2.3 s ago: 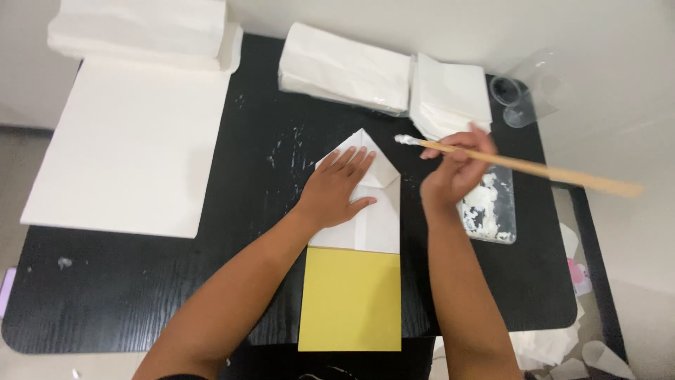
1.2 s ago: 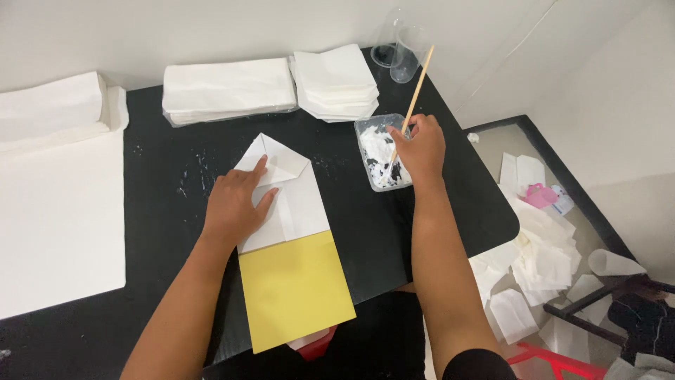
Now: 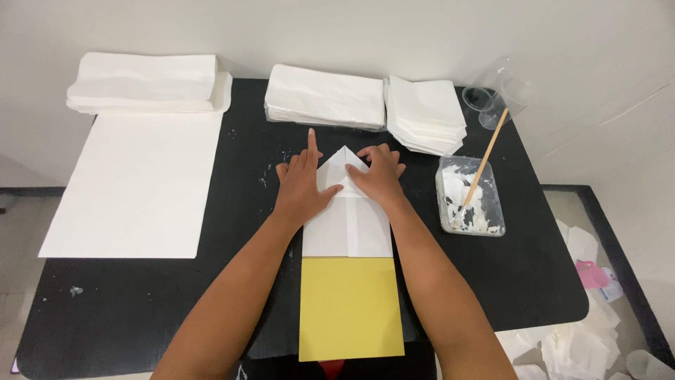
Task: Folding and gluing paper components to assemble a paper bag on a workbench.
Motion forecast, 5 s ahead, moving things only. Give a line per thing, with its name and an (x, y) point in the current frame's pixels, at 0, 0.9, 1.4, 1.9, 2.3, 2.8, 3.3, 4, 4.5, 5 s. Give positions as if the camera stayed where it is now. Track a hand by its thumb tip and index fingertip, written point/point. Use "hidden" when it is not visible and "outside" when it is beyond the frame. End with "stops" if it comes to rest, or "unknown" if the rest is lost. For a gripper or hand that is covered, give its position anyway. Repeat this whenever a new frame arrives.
left hand: (339, 187)/(313, 132) (343, 190)/(326, 133) (341, 190)/(340, 166) (343, 188)/(344, 170) (341, 189)/(344, 182) (342, 190)/(342, 181) (341, 189)/(339, 179) (334, 189)/(326, 170) (332, 190)/(328, 171) (336, 190)/(337, 184)
right hand: (349, 169)/(360, 159) (350, 168)/(356, 144) (360, 179)/(354, 160) (362, 182)/(351, 175) (363, 182)/(351, 184) (358, 185)/(348, 184) (360, 181)/(349, 180) (359, 186)/(347, 185) (365, 178)/(356, 175) (359, 186)/(349, 183)

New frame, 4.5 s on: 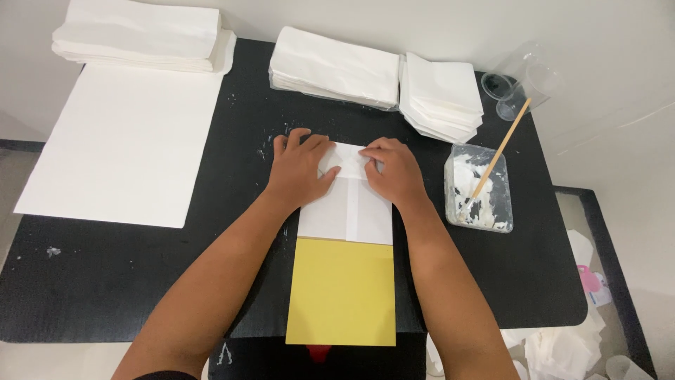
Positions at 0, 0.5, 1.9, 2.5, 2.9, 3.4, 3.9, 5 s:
white paper bag: (346, 193) (346, 193) (345, 193) (345, 193) (344, 192) (344, 192) (346, 192) (415, 148)
yellow and brown cardboard template: (343, 272) (343, 272) (343, 272) (343, 272) (343, 272) (343, 272) (343, 272) (322, 214)
left hand: (334, 170)/(332, 149) (339, 170)/(340, 164) (335, 171)/(328, 147) (335, 178)/(334, 153) (336, 177)/(336, 167) (334, 179)/(330, 156) (331, 174)/(332, 155) (263, 108)/(328, 114)
right hand: (371, 161)/(361, 157) (364, 168)/(353, 165) (378, 160)/(369, 153) (364, 168)/(352, 167) (364, 165)/(356, 170) (369, 162)/(355, 165) (353, 181)/(354, 145) (481, 113)/(485, 103)

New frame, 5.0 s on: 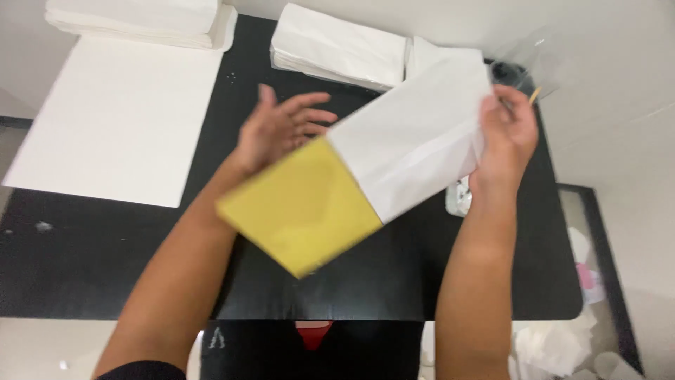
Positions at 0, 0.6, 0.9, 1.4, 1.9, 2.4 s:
white paper bag: (418, 134) (431, 99) (376, 89) (370, 99) (503, 84) (489, 52)
yellow and brown cardboard template: (320, 198) (319, 98) (265, 87) (265, 93) (275, 76) (246, 36)
left hand: (261, 85)/(329, 95) (273, 91)/(281, 80) (196, 67)/(202, 61) (199, 62)/(214, 58) (179, 60)/(183, 44) (159, 57)/(169, 39)
right hand: (488, 99)/(493, 89) (503, 112)/(509, 124) (444, 105)/(445, 112) (434, 112)/(430, 120) (563, 120)/(562, 124) (531, 112)/(537, 91)

